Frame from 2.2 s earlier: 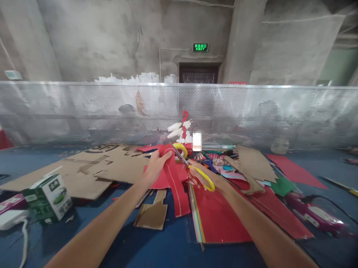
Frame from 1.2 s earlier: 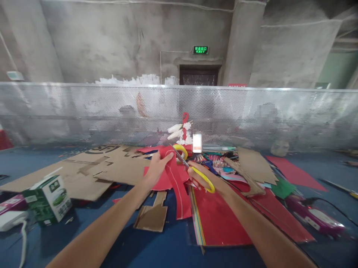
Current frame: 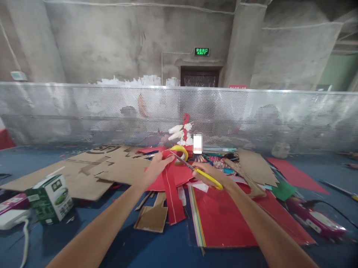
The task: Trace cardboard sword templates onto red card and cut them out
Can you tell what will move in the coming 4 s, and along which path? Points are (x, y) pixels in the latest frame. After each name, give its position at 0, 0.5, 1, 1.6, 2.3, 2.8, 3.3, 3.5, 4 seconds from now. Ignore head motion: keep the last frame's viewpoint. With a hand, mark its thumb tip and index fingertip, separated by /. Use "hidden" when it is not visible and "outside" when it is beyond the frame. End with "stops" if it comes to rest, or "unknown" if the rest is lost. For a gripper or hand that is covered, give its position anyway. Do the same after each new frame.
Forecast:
red card strip with traced sword outline: (171, 185) (170, 183) (170, 182) (168, 181) (174, 177) (166, 156) (147, 177) (132, 182) (126, 198)
left hand: (175, 156)/(174, 160) (175, 155)/(174, 157) (176, 156)/(174, 156) (176, 158)/(171, 156) (191, 170)/(191, 176) (182, 158)/(179, 152) (173, 155)/(169, 154) (180, 165)/(178, 163) (146, 185)/(145, 178)

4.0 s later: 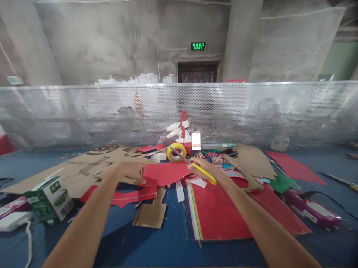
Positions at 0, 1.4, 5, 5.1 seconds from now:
yellow and red handled scissors: (195, 166) (209, 151) hidden hidden
red card strip with traced sword outline: (124, 197) (179, 148) (146, 158) (149, 159)
left hand: (144, 183)/(143, 177) (161, 146)/(165, 150) (164, 150)/(165, 161) (165, 151)/(166, 162)
right hand: (186, 169)/(188, 168) (197, 154)/(199, 150) unknown

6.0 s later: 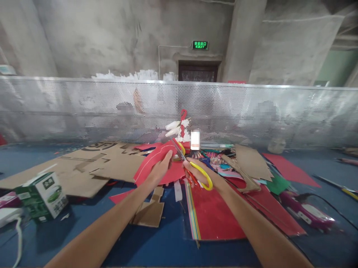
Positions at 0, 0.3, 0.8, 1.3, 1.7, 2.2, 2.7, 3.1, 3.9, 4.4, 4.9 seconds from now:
red card strip with traced sword outline: (153, 159) (151, 161) (153, 155) (154, 152) (155, 151) (155, 149) (159, 150) (161, 149) (160, 149) (161, 149) (163, 152)
left hand: (170, 151)/(170, 166) (169, 150)/(169, 167) (169, 151)/(168, 165) (169, 149)/(166, 161) (167, 148)/(166, 159) stops

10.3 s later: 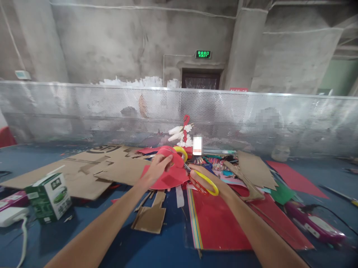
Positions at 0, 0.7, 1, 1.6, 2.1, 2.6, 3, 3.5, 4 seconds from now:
left hand: (173, 155)/(170, 167) (171, 153)/(168, 162) (171, 154)/(168, 162) (171, 156)/(167, 165) (168, 152)/(165, 160) (170, 153)/(166, 161) stops

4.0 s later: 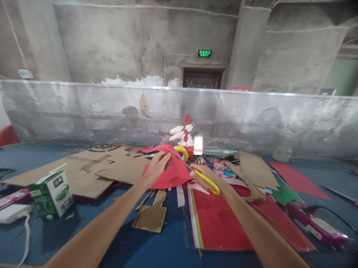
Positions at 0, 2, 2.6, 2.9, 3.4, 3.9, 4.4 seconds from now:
red card strip with traced sword outline: (172, 159) (169, 152) (169, 152) (169, 152) (171, 153) (171, 154) (172, 156)

